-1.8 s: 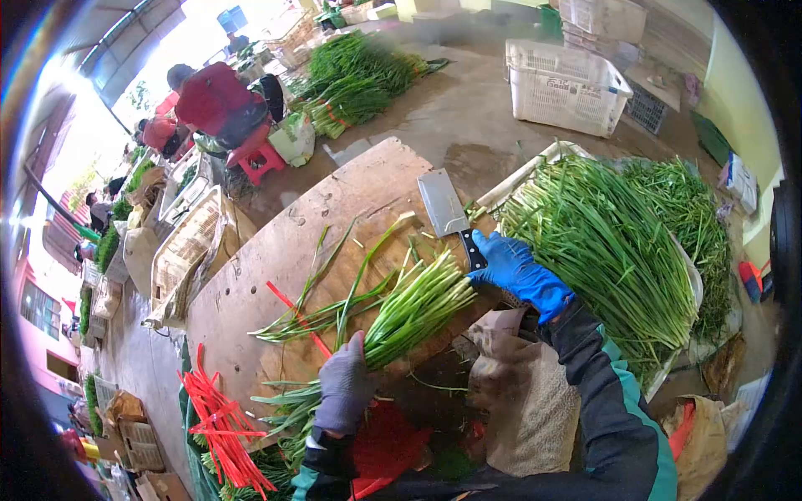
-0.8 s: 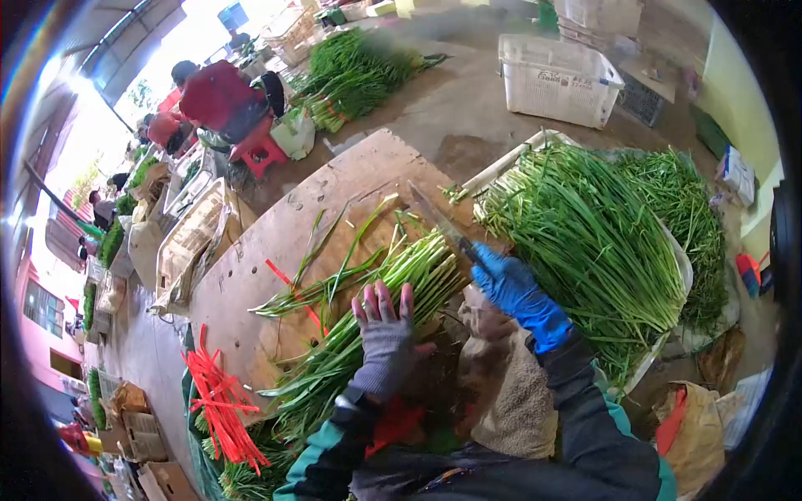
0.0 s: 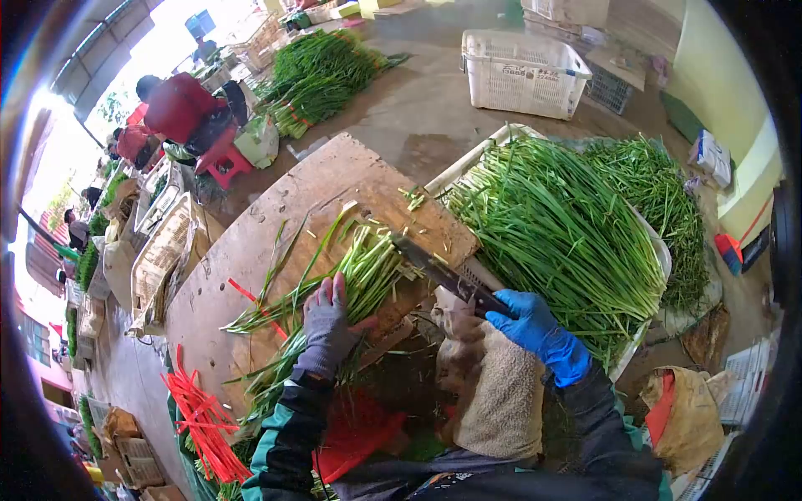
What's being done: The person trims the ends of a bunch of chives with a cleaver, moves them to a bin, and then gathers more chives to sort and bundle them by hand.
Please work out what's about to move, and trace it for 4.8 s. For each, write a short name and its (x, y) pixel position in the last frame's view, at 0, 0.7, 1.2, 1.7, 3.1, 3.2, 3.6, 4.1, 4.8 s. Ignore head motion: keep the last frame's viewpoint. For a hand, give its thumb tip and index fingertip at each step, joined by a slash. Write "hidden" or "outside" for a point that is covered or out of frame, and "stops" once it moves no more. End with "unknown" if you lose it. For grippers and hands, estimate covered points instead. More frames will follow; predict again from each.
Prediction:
cleaver with black handle: (439, 272) (419, 259) (404, 260) (410, 259) (403, 268) (400, 268) (390, 293) (397, 297) (387, 292)
bunch of green chives: (328, 313) (325, 322) (327, 330) (321, 324) (318, 328) stops
left hand: (372, 318)/(338, 272) (373, 329)/(344, 274) (388, 320)/(364, 273) (386, 320)/(354, 267) (378, 327)/(349, 268) (380, 325)/(350, 268) unknown
right hand: (490, 316)/(490, 301) (463, 300)/(457, 267) (446, 300)/(443, 273) (447, 288)/(447, 275) (440, 301)/(436, 292) (438, 304)/(438, 293) (437, 336)/(440, 322) (436, 338)/(440, 323) (435, 341)/(441, 333)

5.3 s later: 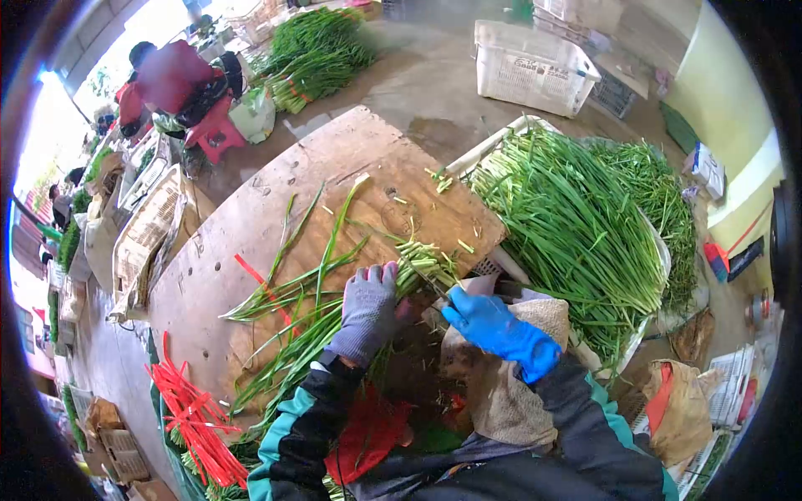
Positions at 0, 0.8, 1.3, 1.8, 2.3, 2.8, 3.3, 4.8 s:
cleaver with black handle: (417, 269) (468, 251) (480, 247) (460, 258) (427, 211) (433, 218) stops
bunch of green chives: (332, 319) (333, 334) (298, 363) (289, 366) (311, 355) stops
left hand: (403, 301)/(390, 266) (408, 329)/(394, 285) (314, 322)/(294, 293) (299, 305)/(272, 269) (316, 312)/(283, 254) (533, 322)/(526, 270) (634, 333)/(619, 324) (610, 331)/(607, 330)
right hand: (449, 319)/(454, 309) (500, 305)/(510, 299) (510, 264)/(518, 261) (515, 302)/(518, 291) (469, 249)/(466, 239) (645, 312)/(660, 285) (638, 310)/(644, 300) (627, 311)/(619, 310)

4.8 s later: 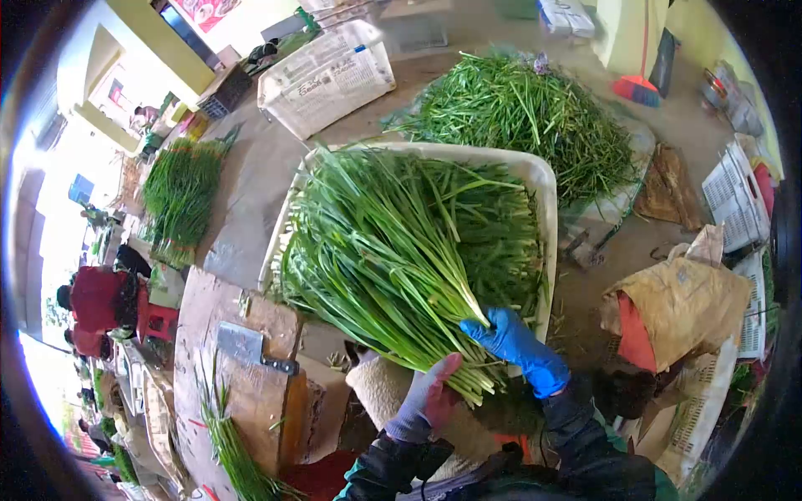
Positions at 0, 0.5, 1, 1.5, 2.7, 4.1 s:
thick bunch of green chives: (395, 301) (394, 332) (390, 327) (390, 331) (338, 352) (332, 371)
left hand: (452, 357)/(459, 348) (430, 366)/(441, 355) (443, 357)/(438, 345) (426, 368)/(427, 355) (343, 442)/(373, 402) (359, 441)/(355, 418)
right hand: (461, 324)/(467, 313) (483, 329)/(500, 317) (478, 335)/(480, 326) (522, 332)/(530, 330) (482, 317)/(476, 289) (376, 448)/(382, 441)

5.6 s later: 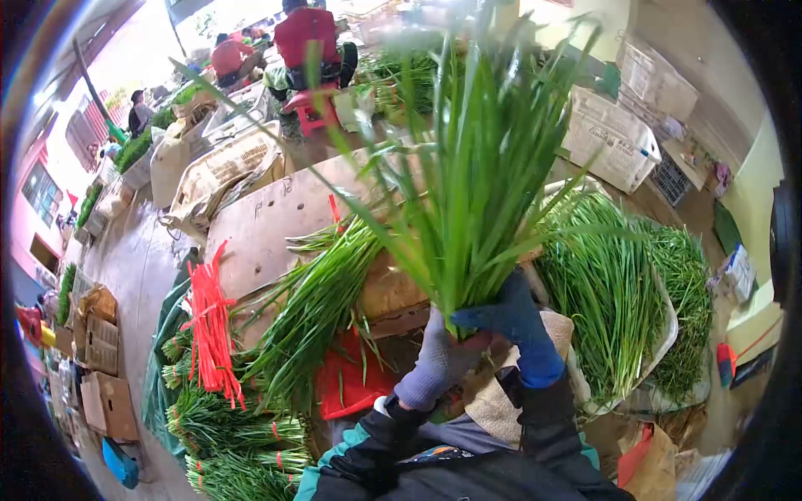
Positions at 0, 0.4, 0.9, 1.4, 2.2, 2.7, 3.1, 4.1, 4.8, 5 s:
cleaver with black handle: (478, 219) (478, 219) (478, 219) (478, 219) (463, 243) (480, 244) (461, 249) (472, 231) (463, 254) (463, 254)
thick bunch of green chives: (470, 200) (353, 277) (367, 256) (368, 251) (381, 255) (376, 246) (372, 243) (371, 247) (375, 248) (380, 246)
left hand: (489, 333)/(472, 298) (450, 291)/(446, 283) (435, 265)/(446, 266) (421, 290)/(421, 227) (416, 271)/(431, 231) (421, 275)/(418, 217) (426, 275)/(416, 214) (418, 275)/(408, 219) (419, 248)/(417, 241) (423, 247)/(424, 241)
right hand: (454, 318)/(463, 271) (390, 289)/(387, 241) (454, 277)/(458, 280) (443, 265)/(448, 267) (485, 269)/(491, 269) (491, 269)/(495, 257) (481, 276)/(484, 263) (485, 278)/(488, 266) (472, 289)/(476, 277) (472, 292)/(477, 275)

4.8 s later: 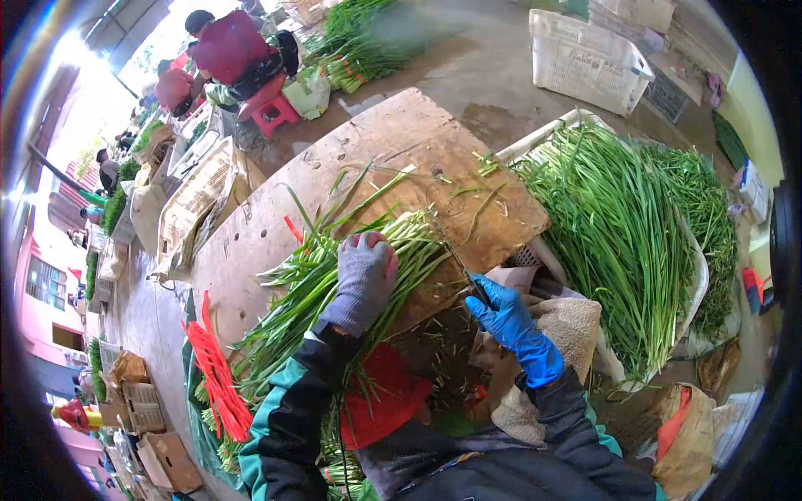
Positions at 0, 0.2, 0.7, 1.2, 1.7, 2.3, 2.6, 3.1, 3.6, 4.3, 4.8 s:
cleaver with black handle: (451, 250) (451, 249) (450, 254) (452, 252) (436, 274) (425, 260) (400, 236) (460, 221) (473, 230) (527, 210) (545, 206)
thick bunch of green chives: (341, 278) (344, 276) (341, 279) (344, 276) (331, 289) (329, 293) (321, 294) (330, 302) (335, 306) (338, 154) (350, 172)
left hand: (393, 262)/(388, 255) (396, 263)/(396, 255) (382, 259)/(378, 255) (404, 261)/(375, 215) (403, 290)/(374, 236) (403, 295)/(382, 248) (398, 291)/(381, 248) (409, 311)/(386, 247) (404, 309)/(404, 265) (393, 187)/(405, 177) (498, 191)/(486, 168)
right hand: (467, 301)/(471, 281) (470, 300)/(472, 275) (467, 302)/(471, 278) (468, 303)/(471, 275) (460, 320)/(462, 292) (466, 320)/(476, 310) (426, 279)/(438, 272) (491, 282)/(498, 283) (500, 290)/(504, 290) (537, 272)/(531, 273) (547, 265)/(541, 261)

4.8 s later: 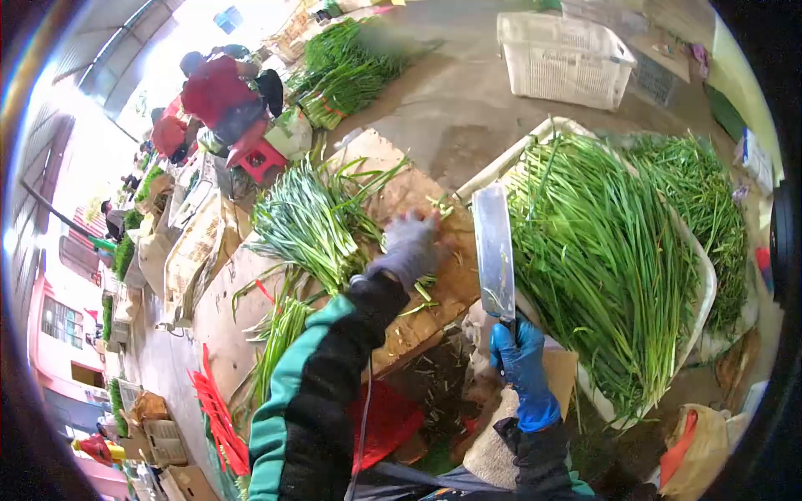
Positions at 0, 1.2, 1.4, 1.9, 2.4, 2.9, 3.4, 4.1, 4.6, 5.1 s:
cleaver with black handle: (494, 256) (486, 258) (437, 250) (421, 257) stops
handful of long green chives: hidden hidden hidden (672, 311) (655, 294) (653, 300) (660, 298) (657, 284) (689, 289) (649, 334)
left hand: (449, 240)/(436, 214) (445, 446)/(449, 417) (433, 446)/(437, 419) (487, 410)/(496, 376) (635, 390)/(625, 375) (652, 365)/(647, 361) (647, 363)/(646, 353) (633, 373)/(633, 365) (639, 368)/(634, 366) (634, 380)/(644, 383)
right hand: (493, 326)/(490, 319) (486, 325)/(483, 330) (458, 317)/(462, 291) (606, 324)/(622, 298) (645, 375)/(670, 349) (621, 390)/(631, 380) (625, 393)/(653, 355) (640, 359)/(654, 339) (697, 365)/(712, 340) (612, 437)/(650, 397)

